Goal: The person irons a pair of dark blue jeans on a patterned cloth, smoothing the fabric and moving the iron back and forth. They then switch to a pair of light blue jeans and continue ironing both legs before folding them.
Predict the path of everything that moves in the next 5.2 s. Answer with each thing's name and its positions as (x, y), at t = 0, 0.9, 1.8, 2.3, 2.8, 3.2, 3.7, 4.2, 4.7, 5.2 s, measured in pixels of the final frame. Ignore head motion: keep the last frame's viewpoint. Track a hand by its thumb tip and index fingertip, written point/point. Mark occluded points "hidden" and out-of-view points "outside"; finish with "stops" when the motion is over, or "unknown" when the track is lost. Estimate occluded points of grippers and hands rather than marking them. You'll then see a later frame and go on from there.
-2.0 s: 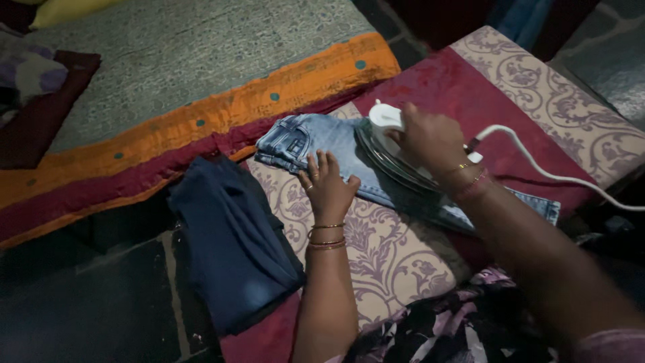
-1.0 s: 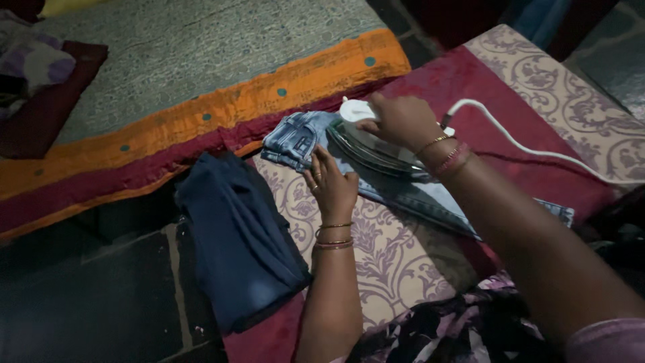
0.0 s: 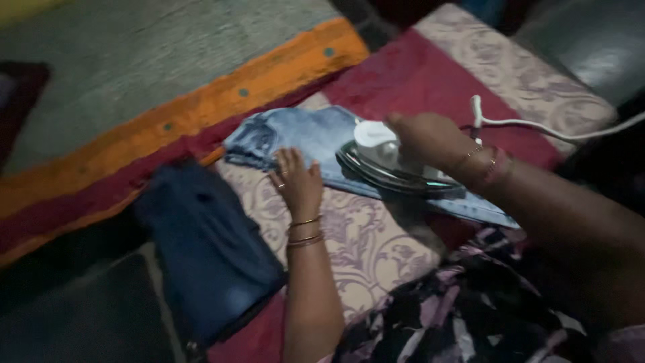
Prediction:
white and green electric iron: (391, 161) (455, 163) (442, 159) (434, 150) (431, 153) (493, 84) (511, 82) (516, 90) (507, 91) (508, 90)
light blue jeans: (333, 156) (333, 156) (333, 156) (333, 156) (333, 156) (418, 148) (399, 143) (397, 145) (390, 156) (377, 163)
left hand: (316, 163)/(292, 148) (354, 157)/(338, 136) (349, 161)/(333, 140) (351, 161)/(337, 143) (339, 154)/(335, 145) (329, 139)/(282, 112) (319, 141)/(310, 110) (337, 161)/(343, 121) (345, 161)/(337, 118) (293, 149)/(271, 121)
right hand: (398, 137)/(397, 130) (461, 153)/(458, 130) (446, 149)/(438, 127) (435, 141)/(436, 126) (437, 144)/(434, 126) (515, 81)/(533, 65) (518, 103)/(552, 90) (521, 110)/(549, 101) (514, 109)/(551, 99) (514, 107)/(546, 98)

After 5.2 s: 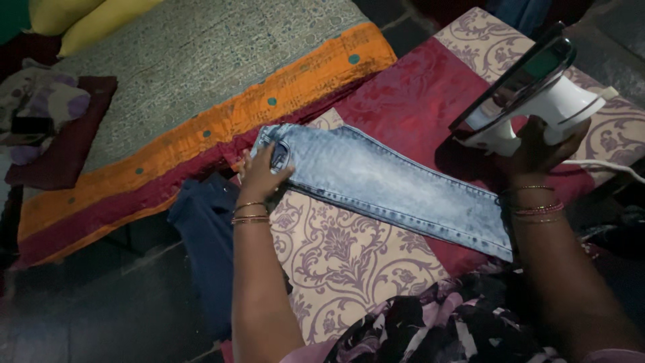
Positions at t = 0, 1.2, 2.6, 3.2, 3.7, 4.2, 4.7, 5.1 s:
white and green electric iron: (526, 101) (527, 91) (397, 207) (549, 226) (586, 80) (594, 95) (605, 95) (579, 81)
light blue jeans: (378, 184) (371, 174) (371, 174) (371, 174) (381, 170) (335, 137) (315, 158) (317, 150)
left hand: (293, 170)/(272, 143) (359, 175)/(337, 150) (310, 180)/(285, 157) (359, 198)/(358, 169) (491, 248)/(500, 199) (337, 134)/(344, 117) (266, 157)/(276, 144) (374, 199)/(347, 161)
right hand: (533, 120)/(573, 109) (552, 111)/(568, 96) (409, 181)/(408, 164) (569, 209)/(586, 186) (593, 80)/(642, 65) (575, 116)/(576, 105) (600, 121)/(569, 114) (568, 110)/(554, 111)

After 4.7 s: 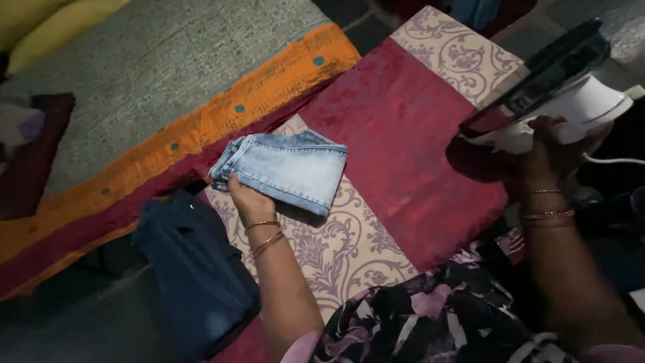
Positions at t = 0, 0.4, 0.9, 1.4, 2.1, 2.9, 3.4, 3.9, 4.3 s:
white and green electric iron: (549, 96) (525, 84) (466, 94) (491, 98) stops
light blue jeans: (284, 169) (281, 164) (276, 173) (304, 205) (149, 259) (189, 274) stops
white trousers: hidden hidden hidden hidden hidden hidden outside outside (559, 327)
left hand: (233, 172)/(243, 158) (342, 208)/(312, 173) (340, 193)/(321, 175) (354, 238)/(344, 214) (207, 334)/(201, 307) (289, 295)/(272, 265) outside outside/(614, 361) (493, 345)/(496, 293)
right hand: (549, 120)/(522, 114) (520, 110)/(509, 111) (472, 112)/(503, 97) (400, 210)/(386, 216) (175, 225)/(154, 218) (274, 253)/(262, 215) outside outside outside

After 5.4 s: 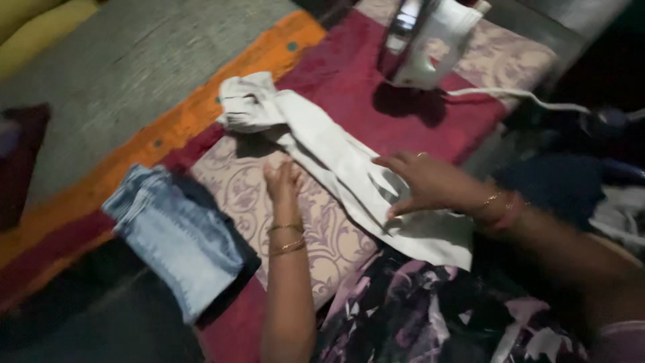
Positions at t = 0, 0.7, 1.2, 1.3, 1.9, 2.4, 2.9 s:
white trousers: (338, 166) (306, 164) (318, 159) (317, 160) (281, 184) (293, 197) (280, 155)
left hand: (286, 163)/(266, 163) (195, 117)/(207, 121) (328, 198)/(291, 184) (329, 200)/(300, 177) (307, 277)/(305, 271) (237, 169)/(234, 166) (220, 142)/(219, 138)
right hand: (389, 216)/(375, 163) (409, 199)/(388, 176) (400, 173)/(408, 160) (404, 168)/(416, 160) (392, 190)/(385, 178) (276, 161)/(274, 145) (298, 89)/(282, 79)

